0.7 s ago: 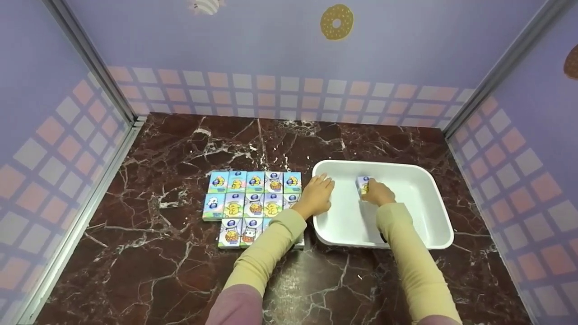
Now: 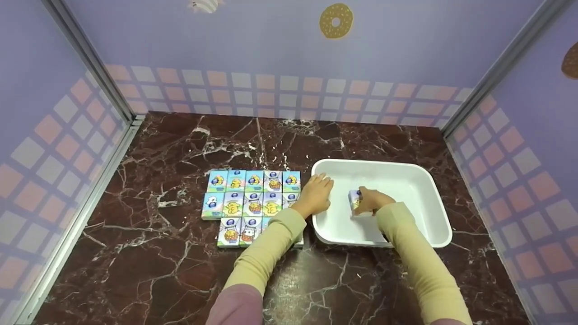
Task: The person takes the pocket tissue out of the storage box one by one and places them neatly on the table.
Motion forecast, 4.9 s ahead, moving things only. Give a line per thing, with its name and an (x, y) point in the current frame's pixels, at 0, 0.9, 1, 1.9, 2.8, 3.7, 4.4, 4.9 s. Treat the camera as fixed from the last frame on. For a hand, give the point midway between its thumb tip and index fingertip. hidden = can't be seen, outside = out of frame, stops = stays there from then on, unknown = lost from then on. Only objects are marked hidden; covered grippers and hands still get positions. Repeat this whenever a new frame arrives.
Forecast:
purple pocket tissue pack with yellow cartoon: (356, 201) (356, 207) (354, 207) (349, 198) (314, 206) (274, 227) (245, 235) (229, 236)
left hand: (327, 186) (327, 185) (326, 184) (307, 181) (249, 189) (222, 199) (200, 208) (197, 209)
right hand: (353, 196) (359, 202) (357, 203) (349, 192) (313, 201) (272, 221) (242, 231) (226, 231)

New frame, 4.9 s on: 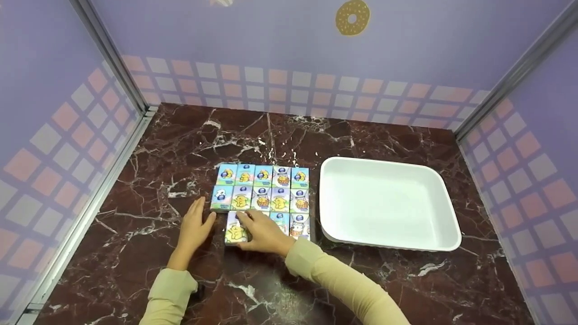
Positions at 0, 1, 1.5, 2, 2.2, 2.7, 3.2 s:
purple pocket tissue pack with yellow cartoon: (237, 228) (214, 232) (214, 231) (214, 232) (214, 234) (213, 232) (215, 225)
left hand: (206, 201) (195, 207) (195, 210) stops
right hand: (234, 224) (213, 228) (212, 228) (212, 229) (214, 231) (214, 228) (222, 225)

